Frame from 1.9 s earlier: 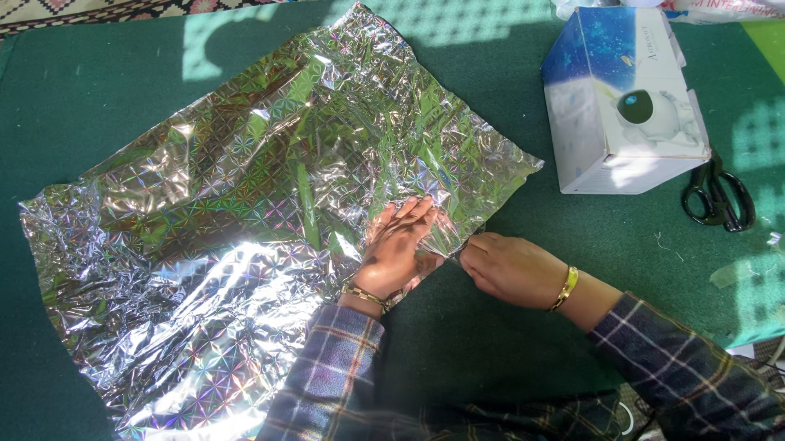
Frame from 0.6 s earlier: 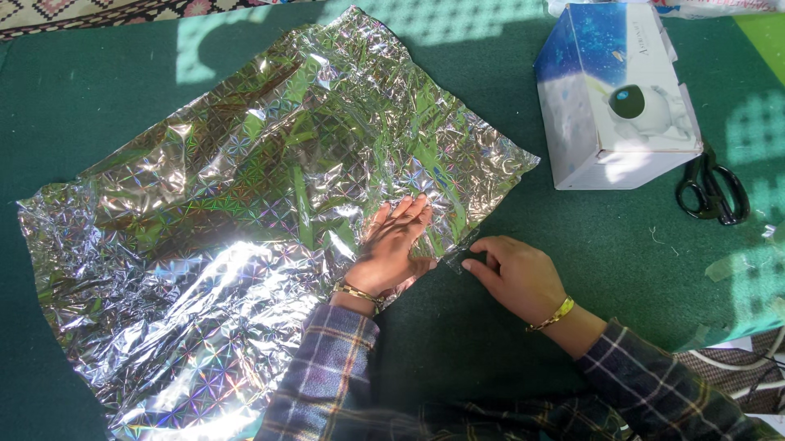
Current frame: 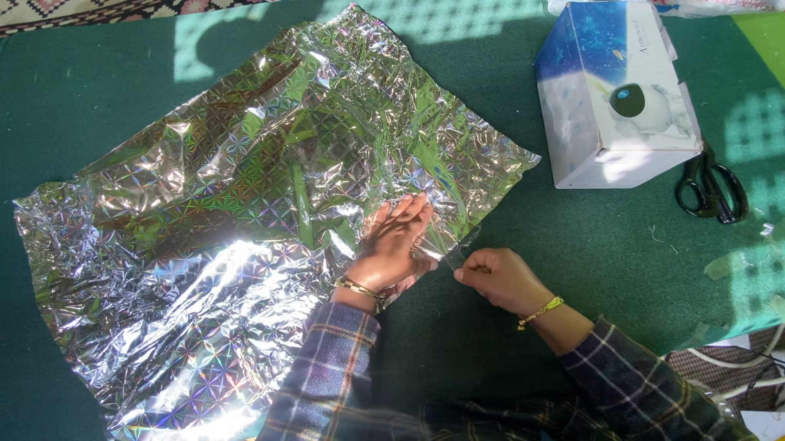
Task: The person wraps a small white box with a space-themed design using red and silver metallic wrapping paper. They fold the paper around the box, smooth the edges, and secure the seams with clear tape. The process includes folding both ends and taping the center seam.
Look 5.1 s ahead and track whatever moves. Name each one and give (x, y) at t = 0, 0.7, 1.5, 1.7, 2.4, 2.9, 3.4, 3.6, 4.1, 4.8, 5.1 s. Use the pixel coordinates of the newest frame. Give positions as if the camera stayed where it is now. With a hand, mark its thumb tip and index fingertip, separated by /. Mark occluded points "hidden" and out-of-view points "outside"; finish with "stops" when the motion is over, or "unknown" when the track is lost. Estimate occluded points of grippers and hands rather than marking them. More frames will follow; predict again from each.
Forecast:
piece of clear tape: (460, 251) (465, 276) (470, 277) (470, 280) (478, 281) (547, 282) (534, 256) (529, 257) (541, 279) (537, 272) (541, 280)
left hand: (436, 269)/(428, 204) (429, 272)/(405, 194) (436, 291)/(432, 235) (443, 281)/(443, 241) (458, 263)/(481, 255) (460, 262)/(485, 256) (521, 270)/(527, 266) (514, 272)/(518, 271) (519, 285)/(525, 285) (520, 289)/(527, 290) (525, 296)/(516, 294)
right hand: (457, 274)/(467, 283) (475, 301)/(483, 308) (478, 302)/(489, 304) (478, 306)/(495, 309) (492, 310)/(509, 314) (564, 306)/(582, 306) (538, 280)/(554, 285) (538, 283)/(554, 287) (550, 304)/(568, 308) (588, 309)/(598, 313) (598, 301)/(606, 306)

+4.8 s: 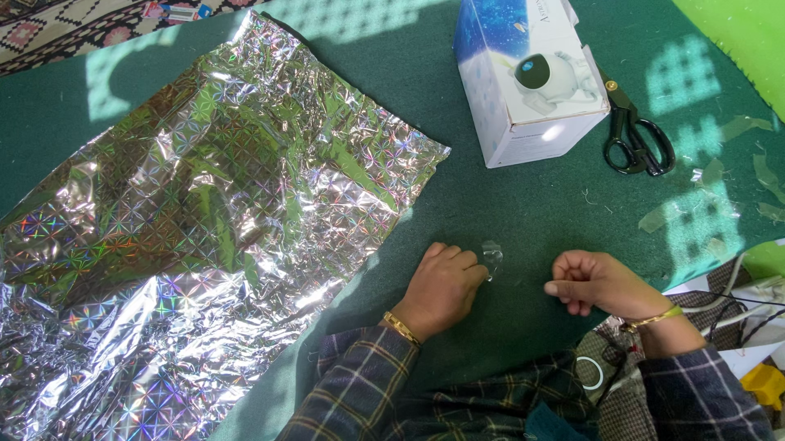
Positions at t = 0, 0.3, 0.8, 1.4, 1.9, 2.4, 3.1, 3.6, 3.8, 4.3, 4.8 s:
piece of clear tape: (492, 258) (495, 267) (481, 264) (475, 252) (478, 249) (481, 248) (484, 247) (485, 244) (487, 244) (558, 223) (572, 224)
left hand: (477, 278)/(484, 278) (481, 285)/(473, 284) (472, 274)/(481, 279) (461, 270)/(459, 269) (459, 270)/(461, 269) (464, 270)/(466, 271) (468, 264)/(470, 266) (471, 264)/(473, 265) (470, 263)/(471, 264) (464, 257)/(466, 260) (461, 249)/(460, 244)
right hand: (550, 287)/(560, 289) (559, 278)/(567, 282) (524, 276)/(534, 278) (516, 243)/(505, 250) (498, 220)/(497, 229) (495, 221)/(495, 228) (502, 217)/(500, 225) (500, 212)/(497, 228) (500, 213)/(501, 224) (580, 201)/(589, 205) (616, 172)/(621, 168)

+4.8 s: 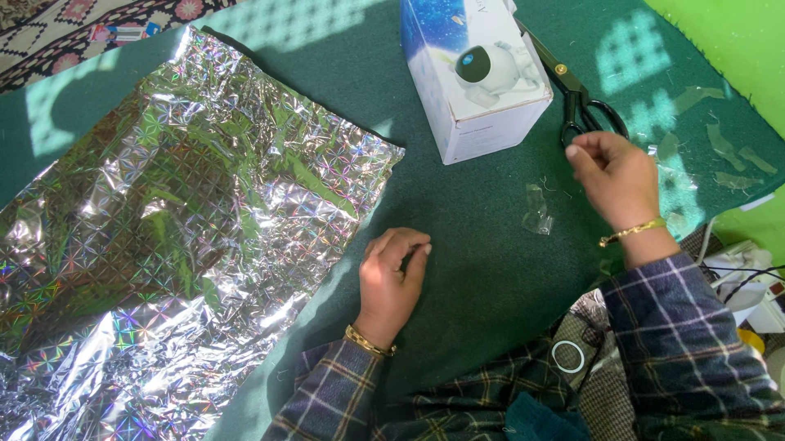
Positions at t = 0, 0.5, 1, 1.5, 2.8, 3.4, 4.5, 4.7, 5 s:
white and blue space-themed box: (472, 66) (461, 53) (459, 50) (327, 55) (65, 270) (45, 283) (49, 274) stops
left hand: (425, 247)/(423, 241) (459, 119)/(425, 103) (456, 122)/(426, 99) (354, 174)/(314, 140) (149, 348)/(99, 335) (228, 358)/(122, 368) (248, 355)/(150, 361) (240, 358)/(144, 363) (221, 380)/(133, 381)
right hand: (575, 153)/(580, 148) (529, 55)/(509, 69) (512, 83)/(498, 71) (424, 108)/(420, 69) (197, 262)/(183, 256) (179, 323)/(174, 221) (169, 330)/(134, 255) (180, 327)/(148, 243) (187, 339)/(154, 275)

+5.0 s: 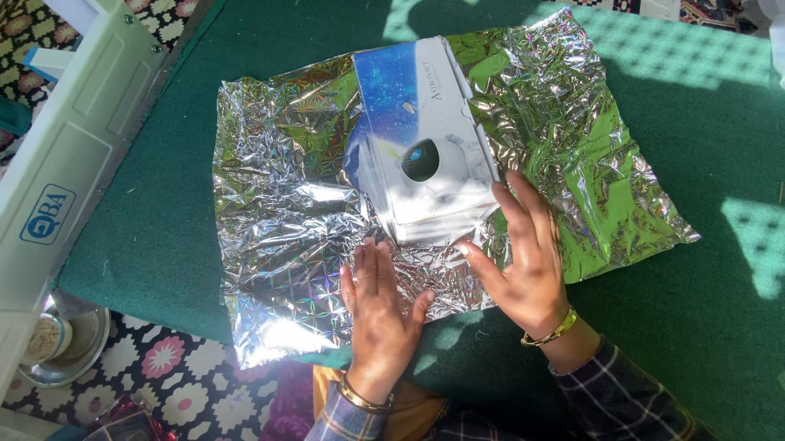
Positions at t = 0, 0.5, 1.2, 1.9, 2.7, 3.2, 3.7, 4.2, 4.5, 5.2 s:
red and silver metallic wrapping paper: (427, 187) (427, 187) (426, 192) (429, 174) (429, 173) (430, 169) stops
left hand: (429, 292)/(379, 246) (396, 319)/(373, 279) (404, 318)/(401, 313) (386, 238)/(381, 239) (377, 227)/(398, 198) (380, 215)/(396, 198) (389, 209)/(396, 199) (392, 218)/(398, 196) (425, 217)/(400, 197) (424, 208)/(399, 197)
right hand: (462, 247)/(501, 186) (446, 294)/(442, 276) (475, 312)/(474, 277) (493, 215)/(495, 208) (491, 206)/(489, 185) (495, 197)/(485, 188) (498, 190)/(488, 184) (504, 184)/(489, 181) (503, 184)/(488, 179) (506, 182)/(491, 174)

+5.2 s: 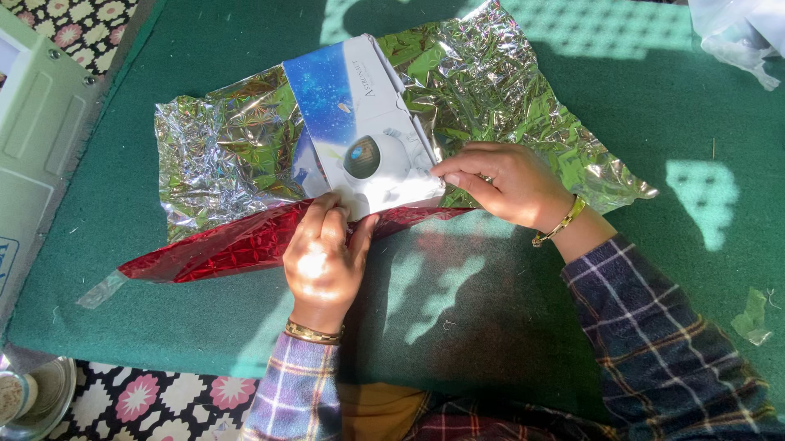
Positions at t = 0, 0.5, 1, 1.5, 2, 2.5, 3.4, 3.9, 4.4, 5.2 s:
left hand: (372, 216)/(342, 209) (370, 215)/(343, 211) (369, 214)/(342, 210) (358, 206)/(342, 207) (352, 217)/(368, 198) (353, 227)/(386, 200) (350, 226)/(384, 195) (352, 218)/(387, 191) (355, 216)/(388, 191) (455, 213)/(476, 191)
right hand: (449, 180)/(435, 174) (455, 207)/(461, 195) (453, 180)/(456, 178) (447, 173)/(447, 167) (445, 172)/(444, 168) (446, 171)/(445, 168) (466, 181)/(464, 169) (530, 235)/(529, 228) (542, 250)/(541, 242) (656, 279)/(654, 270)

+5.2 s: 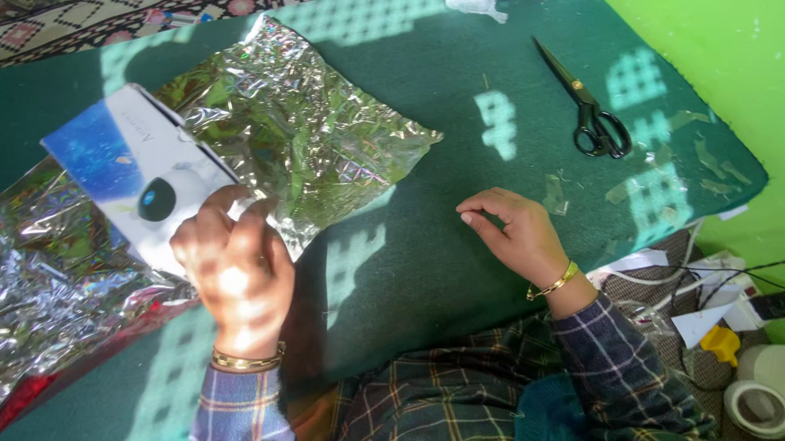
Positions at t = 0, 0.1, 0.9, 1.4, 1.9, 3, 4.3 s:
piece of clear tape: (556, 195) (556, 195) (544, 198) (508, 203) (370, 234) hidden hidden
left hand: (264, 232)/(265, 206) (304, 238)/(316, 206) (412, 236)/(427, 221) (382, 247)/(392, 235) (274, 286)/(253, 257) (188, 262)/(164, 264) (181, 251)/(166, 259)
right hand: (466, 216)/(463, 209) (497, 212)/(495, 203) (552, 214)/(558, 211) (507, 218)/(512, 219) (370, 256)/(378, 254) (294, 184)/(291, 177) (279, 147)/(282, 145)

